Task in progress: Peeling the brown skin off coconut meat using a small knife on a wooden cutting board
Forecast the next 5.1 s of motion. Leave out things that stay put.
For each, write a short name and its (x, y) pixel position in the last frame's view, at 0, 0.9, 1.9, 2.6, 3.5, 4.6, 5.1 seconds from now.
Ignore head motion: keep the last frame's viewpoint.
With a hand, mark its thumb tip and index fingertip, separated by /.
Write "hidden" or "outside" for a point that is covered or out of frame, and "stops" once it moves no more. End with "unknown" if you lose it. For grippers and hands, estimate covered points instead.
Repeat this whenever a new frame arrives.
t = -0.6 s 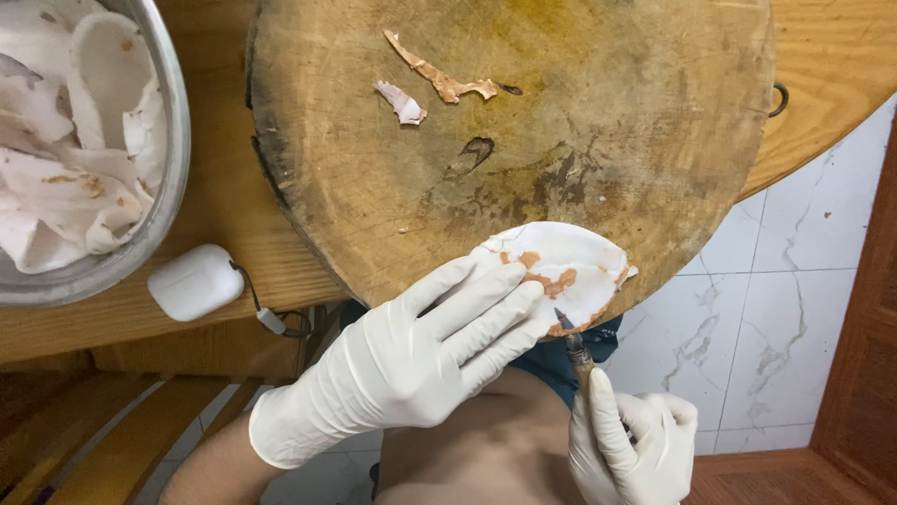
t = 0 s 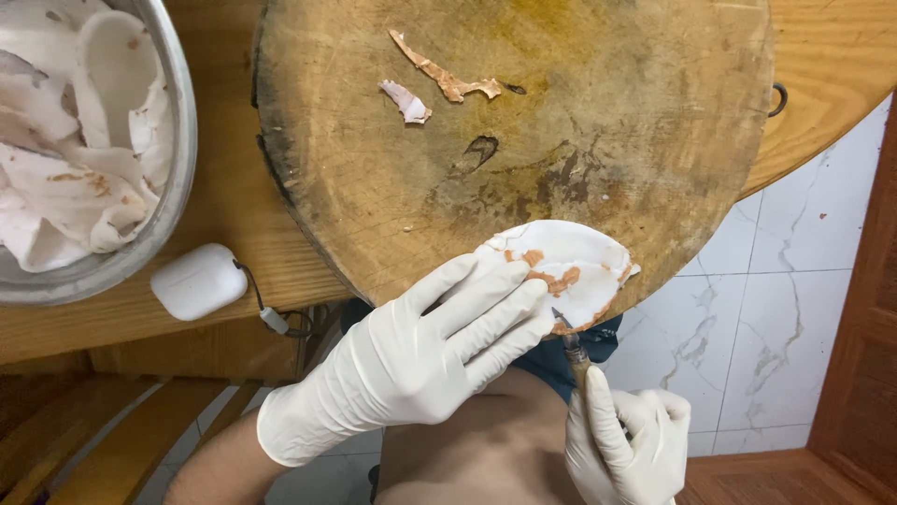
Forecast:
small wooden-handled knife: (579, 359) (565, 359) (550, 362) (542, 365) (526, 368) (558, 385) (659, 350)
white coconut meat piece with brown patches: (555, 274) (551, 275) (547, 275) (541, 280) (534, 284) (540, 286) (560, 280)
left hand: (502, 356)/(543, 316) (504, 374)/(528, 316) (483, 376)/(514, 324) (469, 374)/(501, 323) (442, 382)/(477, 332) (483, 385)/(479, 317) (560, 355)/(585, 305)
right hand: (594, 379)/(596, 370) (579, 378)/(581, 366) (563, 382)/(564, 371) (560, 387)/(559, 372) (543, 390)/(539, 378) (568, 417)/(579, 385) (657, 380)/(679, 346)

